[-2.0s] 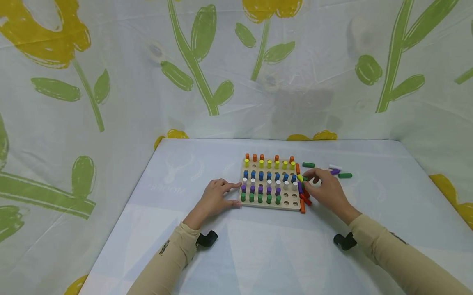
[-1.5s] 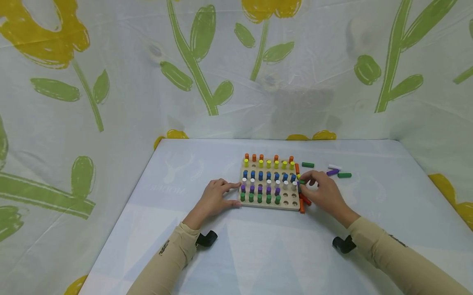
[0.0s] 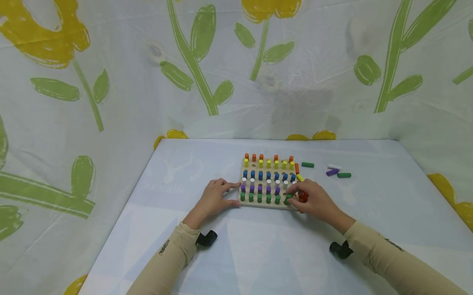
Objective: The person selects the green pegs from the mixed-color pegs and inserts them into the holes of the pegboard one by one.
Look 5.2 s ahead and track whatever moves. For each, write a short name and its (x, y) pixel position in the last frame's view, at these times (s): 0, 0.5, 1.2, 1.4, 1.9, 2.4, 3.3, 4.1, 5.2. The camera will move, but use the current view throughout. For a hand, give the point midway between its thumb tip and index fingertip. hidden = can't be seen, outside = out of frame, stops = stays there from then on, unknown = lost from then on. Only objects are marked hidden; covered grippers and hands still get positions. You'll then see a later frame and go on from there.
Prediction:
right hand: (287, 199) (286, 199) (291, 196) (293, 194) (303, 184) (307, 176) (305, 168) stops

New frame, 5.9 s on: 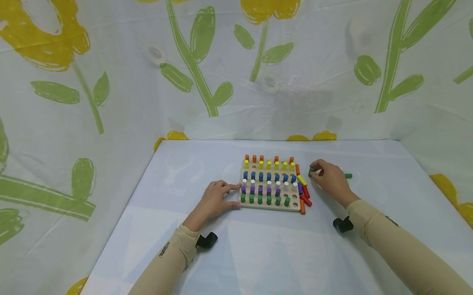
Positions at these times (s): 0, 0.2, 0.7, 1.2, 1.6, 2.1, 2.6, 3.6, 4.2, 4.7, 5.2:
green peg: (313, 169) (313, 169) (311, 171) (310, 174) (309, 177) (307, 181) (301, 186) (296, 201) stops
right hand: (311, 172) (312, 171) (311, 173) (309, 175) (308, 179) (307, 182) (301, 188) (296, 202) (301, 199) (312, 189) (316, 189)

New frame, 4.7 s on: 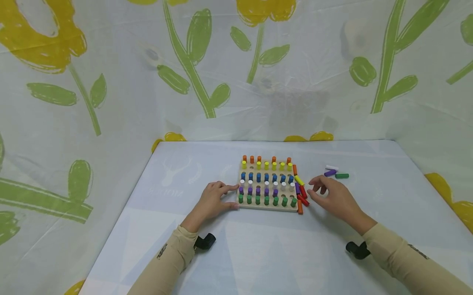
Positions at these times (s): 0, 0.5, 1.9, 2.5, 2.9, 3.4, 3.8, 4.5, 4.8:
right hand: (309, 190) (313, 189) (335, 180) (342, 177) (342, 175) (342, 175) (337, 176) stops

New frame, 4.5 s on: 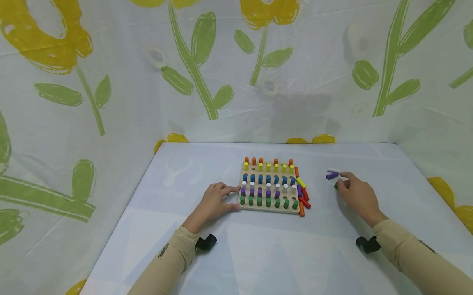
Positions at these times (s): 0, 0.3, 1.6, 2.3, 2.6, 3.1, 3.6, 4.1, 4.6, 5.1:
green peg: (338, 184) (338, 182) (333, 185) (328, 188) (326, 188) (320, 189) (316, 190) (311, 190) (304, 192) (298, 194)
right hand: (340, 178) (338, 179) (334, 185) (330, 188) (326, 189) (321, 190) (316, 191) (309, 193) (302, 193) (297, 194)

